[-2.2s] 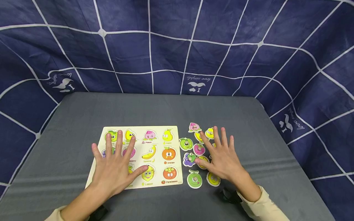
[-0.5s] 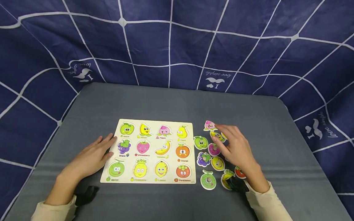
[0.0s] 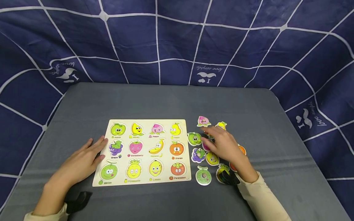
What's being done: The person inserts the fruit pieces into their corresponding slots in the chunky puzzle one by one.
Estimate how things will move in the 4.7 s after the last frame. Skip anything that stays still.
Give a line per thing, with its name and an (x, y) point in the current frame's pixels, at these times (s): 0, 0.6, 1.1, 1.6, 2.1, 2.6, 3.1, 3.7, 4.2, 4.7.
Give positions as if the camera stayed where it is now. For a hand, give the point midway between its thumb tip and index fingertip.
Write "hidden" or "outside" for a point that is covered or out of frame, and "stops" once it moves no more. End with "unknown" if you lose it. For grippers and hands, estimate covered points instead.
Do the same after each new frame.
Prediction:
green apple puzzle piece: (194, 139) (194, 139) (194, 139) (194, 139) (194, 138) (194, 136) (188, 136) (182, 137) (175, 136) (168, 137)
right hand: (199, 135) (195, 138) (193, 140) (193, 139) (193, 138) (193, 137) (187, 136) (180, 137) (172, 136) (166, 137)

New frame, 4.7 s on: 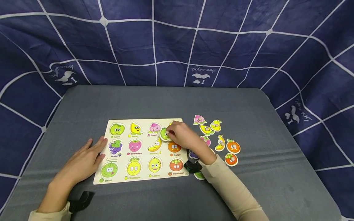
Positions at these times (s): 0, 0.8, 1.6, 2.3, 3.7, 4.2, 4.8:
green apple puzzle piece: (166, 134) (154, 136) (138, 135) (134, 133) (123, 131) (120, 130) (118, 130)
right hand: (164, 135) (151, 135) (139, 135) (132, 133) (124, 132) (121, 131) (117, 131)

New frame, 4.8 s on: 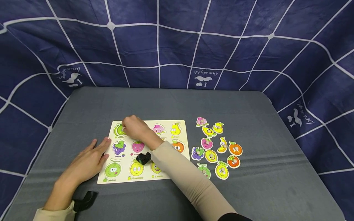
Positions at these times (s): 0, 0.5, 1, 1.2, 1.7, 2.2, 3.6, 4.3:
right hand: (121, 131) (119, 131) (118, 131) (118, 131) (123, 133) (131, 132) (159, 128) (177, 131)

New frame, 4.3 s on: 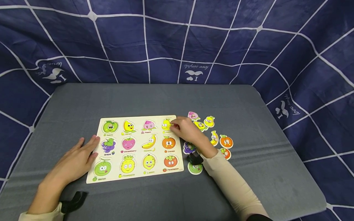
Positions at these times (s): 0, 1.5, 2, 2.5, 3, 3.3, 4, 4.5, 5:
yellow mango puzzle piece: (200, 126) (200, 126) (199, 126) (200, 126) (200, 125) (200, 125) (197, 125) (187, 125) (174, 124)
right hand: (168, 127) (198, 124) (200, 126) (199, 127) (200, 127) (201, 127) (196, 126) (185, 126) (172, 125)

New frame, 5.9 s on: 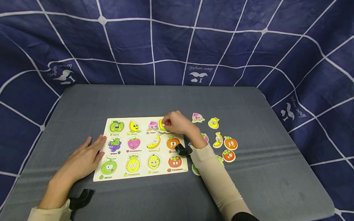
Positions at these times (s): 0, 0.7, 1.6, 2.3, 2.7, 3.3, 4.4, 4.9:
yellow mango puzzle piece: (164, 125) (153, 125) (145, 124) (139, 125) (136, 125) stops
right hand: (162, 126) (151, 127) (144, 126) (137, 126) (133, 126) (132, 127) stops

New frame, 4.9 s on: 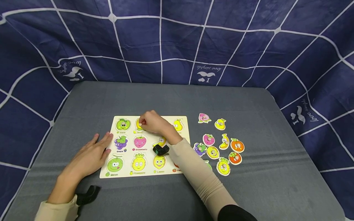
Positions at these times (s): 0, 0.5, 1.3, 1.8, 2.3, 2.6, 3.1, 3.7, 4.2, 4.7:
right hand: (137, 126) (139, 126) (148, 128) (153, 126) (162, 123) (168, 122) (177, 120) (187, 116) (196, 115) (202, 116)

